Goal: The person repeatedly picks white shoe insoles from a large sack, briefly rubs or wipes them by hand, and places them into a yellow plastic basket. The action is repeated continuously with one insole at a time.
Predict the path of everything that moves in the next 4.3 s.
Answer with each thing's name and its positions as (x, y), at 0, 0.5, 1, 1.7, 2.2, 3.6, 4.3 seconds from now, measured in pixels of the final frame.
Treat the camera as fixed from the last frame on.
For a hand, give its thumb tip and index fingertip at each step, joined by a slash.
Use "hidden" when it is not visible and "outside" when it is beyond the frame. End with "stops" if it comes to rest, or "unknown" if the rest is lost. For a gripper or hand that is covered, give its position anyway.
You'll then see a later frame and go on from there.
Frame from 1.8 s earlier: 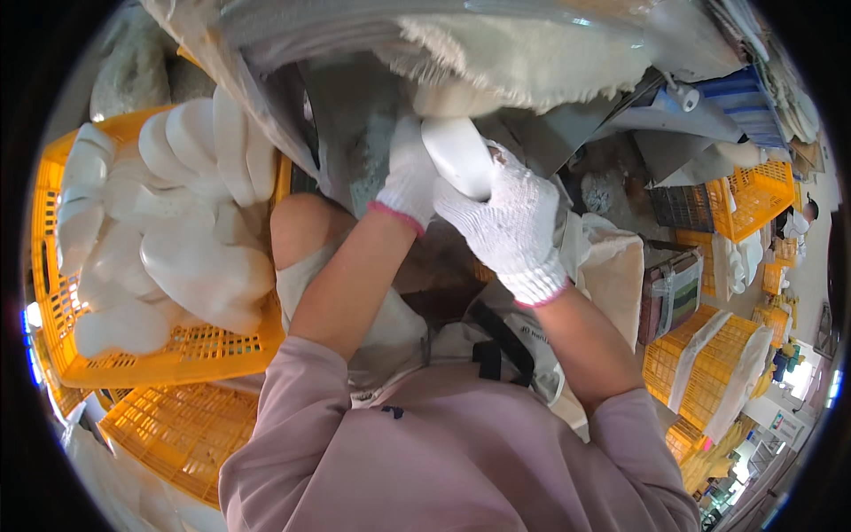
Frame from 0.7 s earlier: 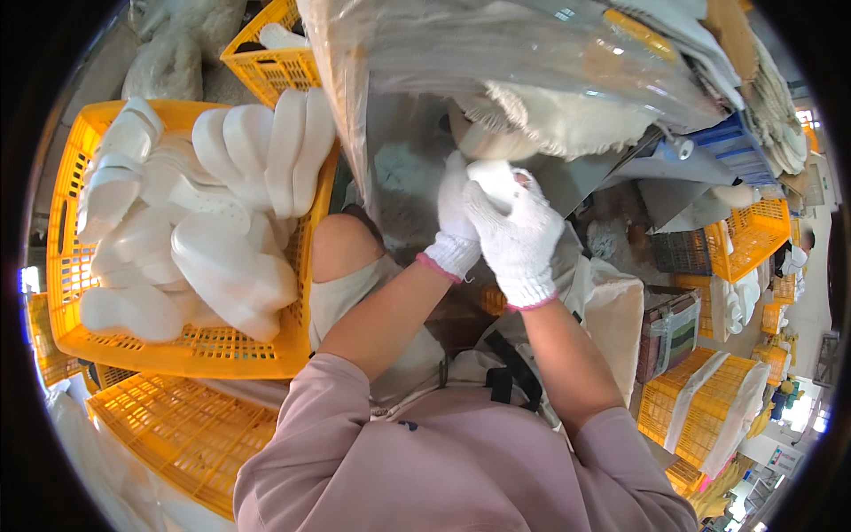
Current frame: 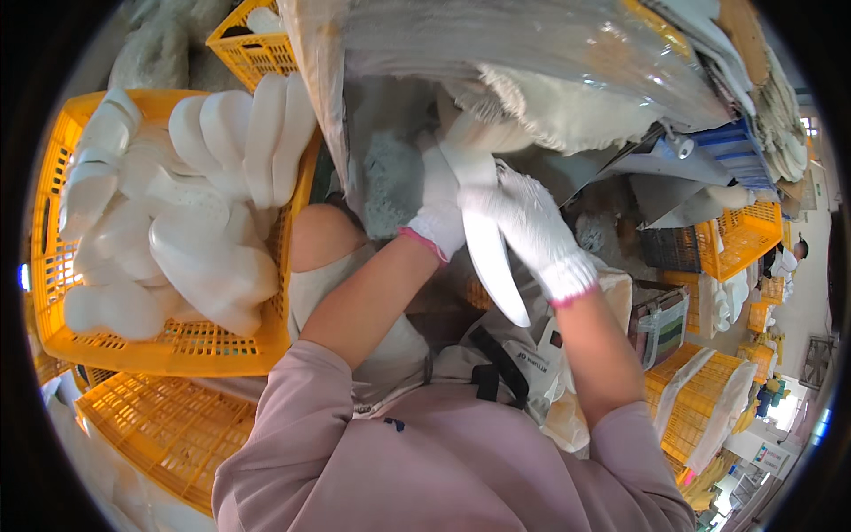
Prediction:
white shoe sole: (487, 239) (478, 166) (515, 230) (496, 235) (486, 239) hidden hidden
white shoe sole: (209, 263) (209, 263) (209, 263) (209, 263) (209, 263) (244, 268) (263, 291)
left hand: (428, 136)/(477, 147) (430, 131)/(476, 137) (446, 164)/(496, 158) (430, 148)/(458, 140) (428, 152)/(458, 146) (276, 315)/(266, 308) (186, 274)/(175, 267)
right hand: (463, 221)/(465, 203) (489, 216)/(491, 206) (521, 310)/(521, 296) (499, 266)/(504, 229) (503, 293)/(502, 268) (250, 262)/(247, 175) (276, 261)/(253, 234)

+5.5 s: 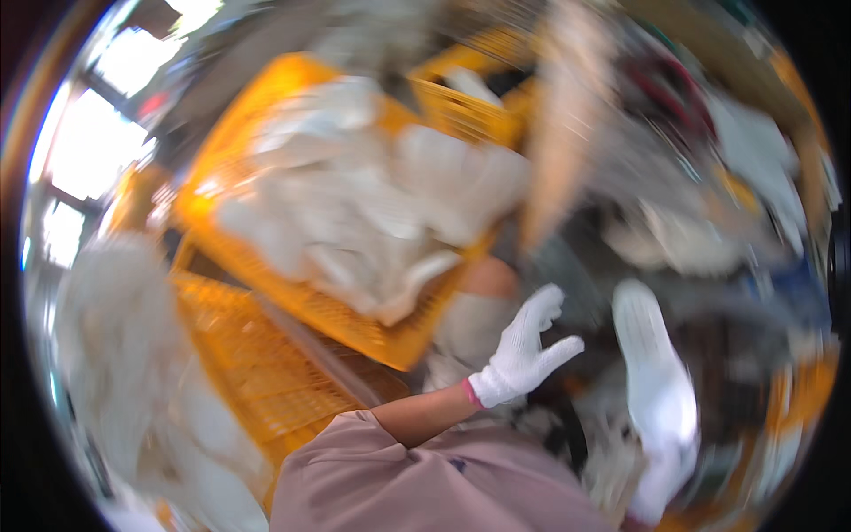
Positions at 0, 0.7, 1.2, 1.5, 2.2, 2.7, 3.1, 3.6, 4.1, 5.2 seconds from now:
white shoe sole: (656, 366) (677, 290) (626, 298) (672, 318) (633, 273) (666, 264) (613, 280) (621, 279) (609, 308) (618, 270)
left hand: (564, 321)/(557, 294) (642, 251)/(648, 254) (610, 302)/(601, 284) (667, 291)/(659, 284) (576, 272)/(560, 241) (634, 287)/(636, 291) (580, 241)/(607, 249) (612, 259)/(619, 262) (604, 231)/(632, 261) (607, 257)/(607, 252)
right hand: (658, 431)/(674, 407) (665, 315)/(680, 309) (675, 264)/(669, 275) (661, 330)/(671, 311) (676, 267)/(673, 275) (643, 342)/(652, 328) (603, 319)/(603, 292) (608, 289)/(614, 281) (594, 290)/(591, 280) (595, 277)/(611, 274)

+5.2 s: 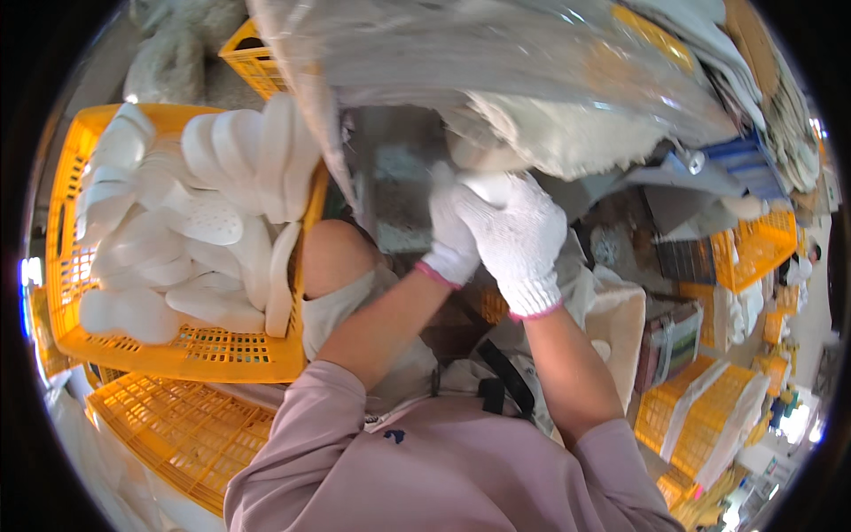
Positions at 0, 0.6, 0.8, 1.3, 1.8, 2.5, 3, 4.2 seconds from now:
white shoe sole: (489, 189) (491, 227) (486, 189) (527, 269) (601, 377) hidden hidden hidden
stack of white shoe soles: (253, 157) (253, 157) (253, 157) (253, 157) (259, 158) (253, 231) (263, 217) (252, 276)
left hand: (473, 172)/(474, 164) (440, 160)/(487, 166) (446, 134)/(492, 131) (458, 170)/(500, 166) (218, 146)/(188, 151) (280, 312)/(266, 308) (290, 288)/(273, 267) (361, 268)/(425, 251)
right hand: (460, 207)/(482, 195) (485, 288)/(491, 256) (489, 231)/(490, 214) (554, 308)/(548, 281) (600, 386)/(606, 381) (550, 343)/(555, 321) (514, 351)/(517, 331) (583, 294)/(577, 264)

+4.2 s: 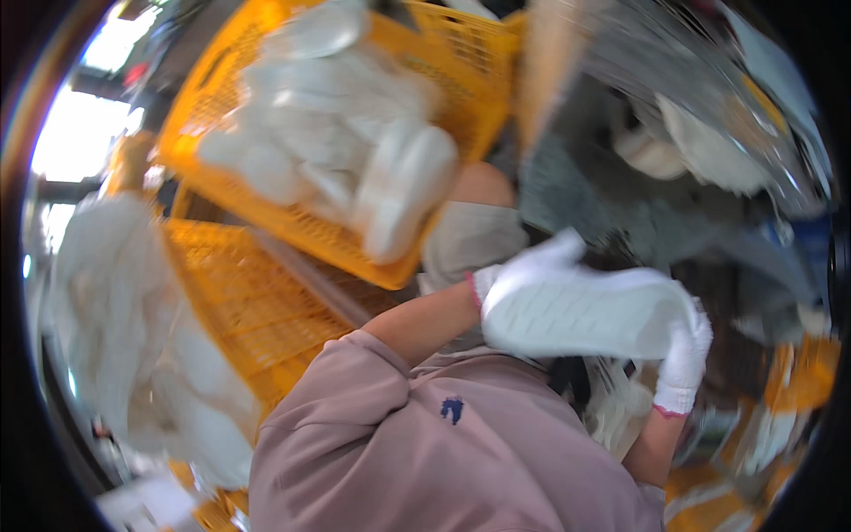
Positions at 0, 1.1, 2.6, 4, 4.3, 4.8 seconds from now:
white shoe sole: (585, 315) (635, 244) (626, 201) (609, 197) (619, 193) (622, 241)
left hand: (511, 204)/(564, 217) (643, 233)/(641, 213) (605, 151)/(630, 163) (594, 140)/(616, 156) (621, 180)/(616, 178) (599, 160)/(628, 175)
right hand: (674, 302)/(674, 282) (689, 200)/(692, 206) (618, 232)/(629, 207) (596, 200)/(622, 189) (605, 203)/(626, 202) (604, 206)/(623, 184)

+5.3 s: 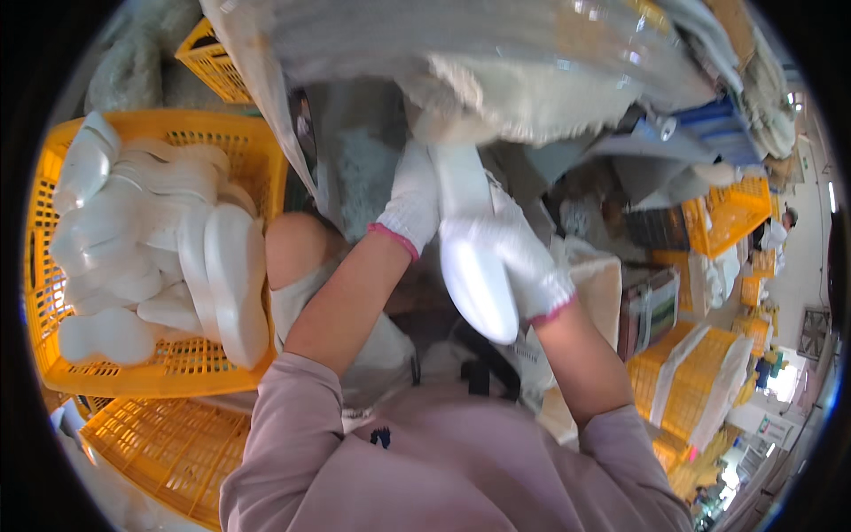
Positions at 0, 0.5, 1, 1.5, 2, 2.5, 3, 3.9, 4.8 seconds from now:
stack of white shoe soles: (219, 277) (219, 277) (219, 277) (219, 277) (219, 277) (209, 277) (232, 276) (235, 232) (235, 232)
white shoe sole: (472, 239) (458, 188) (498, 249) (481, 187) (481, 179) (600, 304) hidden hidden hidden
white shoe sole: hidden hidden hidden hidden hidden hidden hidden (297, 327) (394, 288)
white perforated shoe sole: hidden hidden hidden hidden hidden hidden hidden (281, 292) (234, 315)
left hand: (438, 149)/(452, 153) (412, 123)/(450, 130) (419, 146)/(461, 139) (432, 126)/(460, 123) (430, 126)/(457, 120) (257, 245)/(217, 224) (211, 247)/(195, 246) (325, 352)/(310, 307) (127, 338)/(129, 326)
right hand: (446, 215)/(452, 177) (453, 244)/(465, 235) (529, 296)/(515, 271) (507, 224)/(498, 207) (494, 187)/(489, 167) (576, 343)/(582, 329) (313, 320)/(299, 250) (379, 281)/(368, 241) (505, 325)/(488, 282)

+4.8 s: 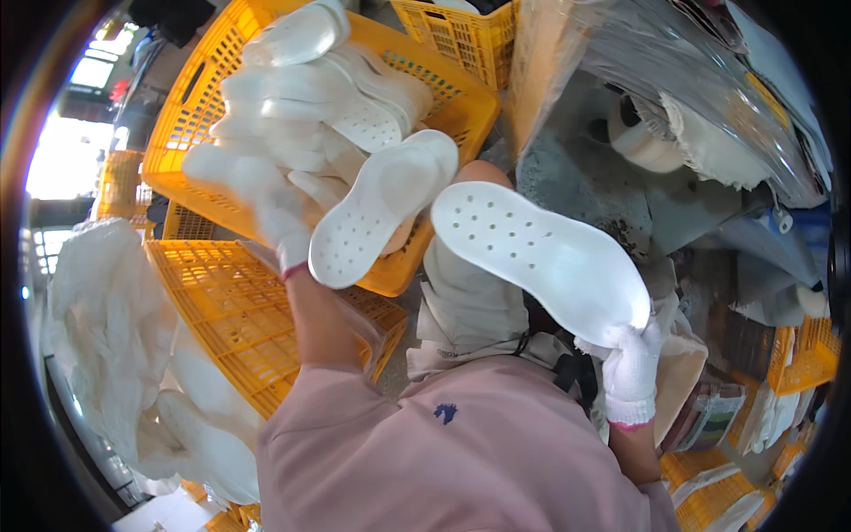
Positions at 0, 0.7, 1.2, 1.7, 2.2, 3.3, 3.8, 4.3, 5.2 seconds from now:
white shoe sole: (545, 259) (700, 268) (627, 237) (674, 186) (675, 225) (617, 184) (628, 264) (608, 242) (622, 226)
left hand: (266, 188)/(274, 180) (679, 198)/(684, 197) (632, 224)/(624, 207) (650, 178)/(639, 157) (679, 202)/(677, 196) (597, 158)/(601, 164) (618, 164)/(635, 188) (592, 156)/(635, 187) (600, 149)/(628, 164)
right hand: (617, 330)/(618, 291) (685, 309)/(692, 303) (682, 192)/(684, 192) (699, 201)/(712, 197) (670, 263)/(681, 231) (613, 198)/(623, 209) (619, 206)/(622, 210) (578, 302)/(609, 269) (605, 258)/(618, 242)

